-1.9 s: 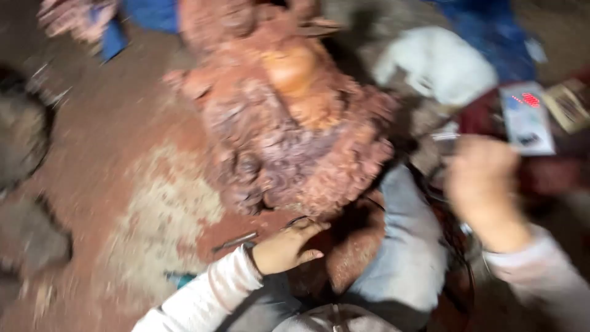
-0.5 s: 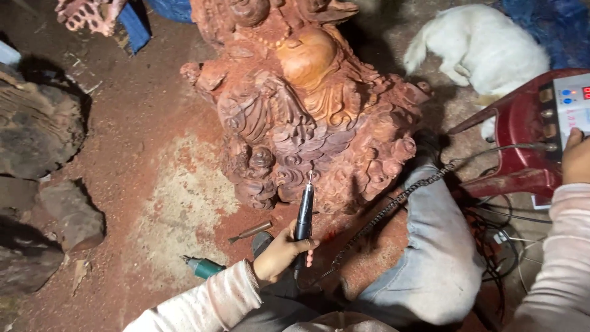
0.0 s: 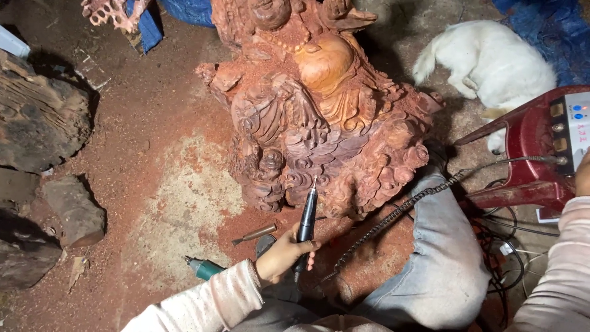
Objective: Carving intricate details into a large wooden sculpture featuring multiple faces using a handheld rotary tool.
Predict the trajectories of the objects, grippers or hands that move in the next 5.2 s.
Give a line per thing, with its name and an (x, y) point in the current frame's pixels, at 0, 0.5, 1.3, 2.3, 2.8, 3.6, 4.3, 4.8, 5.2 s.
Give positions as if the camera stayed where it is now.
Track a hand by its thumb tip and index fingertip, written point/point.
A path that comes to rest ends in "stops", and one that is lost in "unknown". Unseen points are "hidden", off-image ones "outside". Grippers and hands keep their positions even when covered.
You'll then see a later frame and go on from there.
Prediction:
black pen-style rotary carving tool: (306, 226) (309, 222) (342, 182) (340, 173) (338, 173) (334, 173) (336, 173) (336, 174) (346, 167)
left hand: (317, 247)/(314, 234) (319, 236)/(318, 225) (342, 177)/(348, 188) (338, 172)/(346, 179) (337, 173)/(345, 180) (333, 173)/(342, 179) (334, 172)/(343, 177) (336, 174)/(345, 181) (347, 164)/(353, 173)

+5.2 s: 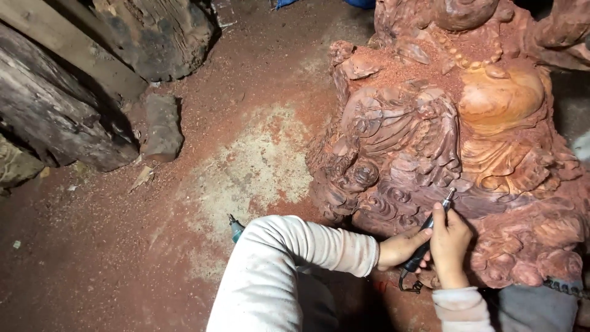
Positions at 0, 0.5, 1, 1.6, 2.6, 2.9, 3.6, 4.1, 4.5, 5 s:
black pen-style rotary carving tool: (430, 232) (442, 237) (430, 233) (430, 230) (424, 232) (425, 232) (420, 236) (412, 232) stops
left hand: (431, 228)/(431, 238) (441, 234)/(450, 244) (429, 224)/(430, 243) (427, 220)/(430, 238) (422, 222)/(429, 238) (423, 223)/(429, 239) (416, 228)/(426, 241) (408, 224)/(417, 237) stops
right hand: (438, 206)/(428, 218) (458, 212)/(444, 217) (438, 206)/(427, 216) (439, 203)/(426, 213) (428, 207)/(421, 222) (429, 208)/(422, 221) (423, 208)/(422, 227) (414, 204)/(416, 221) stops

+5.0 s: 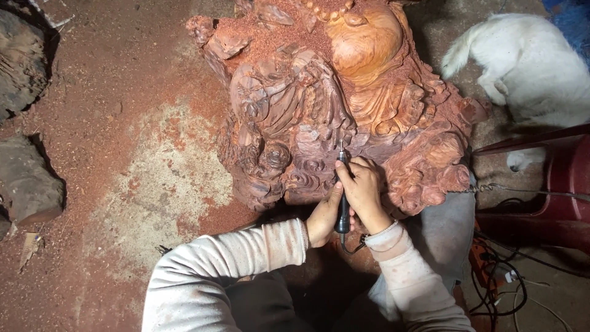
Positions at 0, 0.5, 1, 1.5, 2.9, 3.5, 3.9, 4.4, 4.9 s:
black pen-style rotary carving tool: (342, 192) (342, 192) (342, 193) (340, 196) (355, 191) stops
left hand: (339, 183)/(349, 196) (338, 187)/(347, 196) (338, 187)/(348, 194) (337, 189)/(347, 196) (362, 201)/(355, 193) stops
right hand: (337, 165)/(341, 181) (337, 165)/(342, 182) (338, 166)/(343, 182) (337, 168)/(340, 183) (368, 179)/(357, 193) stops

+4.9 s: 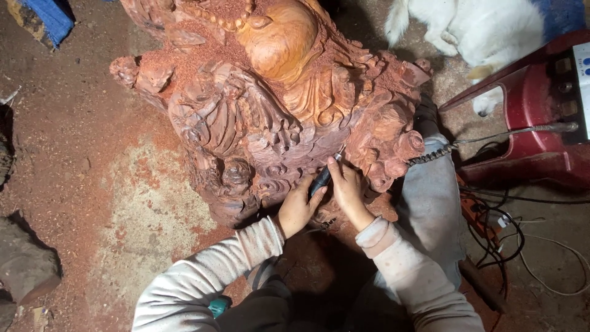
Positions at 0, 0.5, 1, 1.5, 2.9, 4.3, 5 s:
left hand: (327, 188)/(322, 179) (329, 191)/(322, 181) (330, 190)/(325, 180) (330, 189)/(325, 178) (331, 189)/(325, 178) (334, 187)/(327, 178) (328, 198)/(324, 197)
right hand: (330, 162)/(328, 176) (334, 161)/(329, 176) (333, 160)/(329, 173) (335, 159)/(329, 172) (332, 159)/(327, 171) (338, 159)/(330, 170) (335, 176)/(332, 189)

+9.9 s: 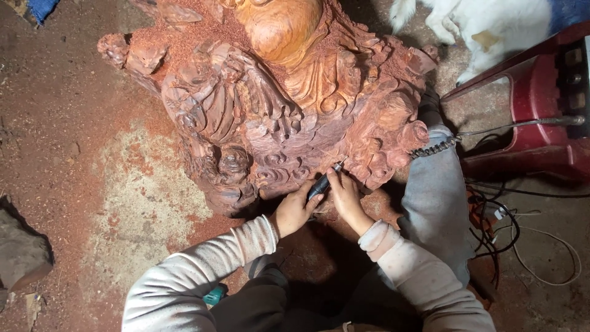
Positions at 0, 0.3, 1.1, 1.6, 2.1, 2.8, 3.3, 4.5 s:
right hand: (329, 171)/(326, 183) (330, 171)/(326, 184) (324, 167)/(320, 180) (331, 173)/(322, 185) (345, 170)/(335, 175) (344, 171)/(336, 176) (345, 171)/(335, 175) (343, 172)/(333, 184)

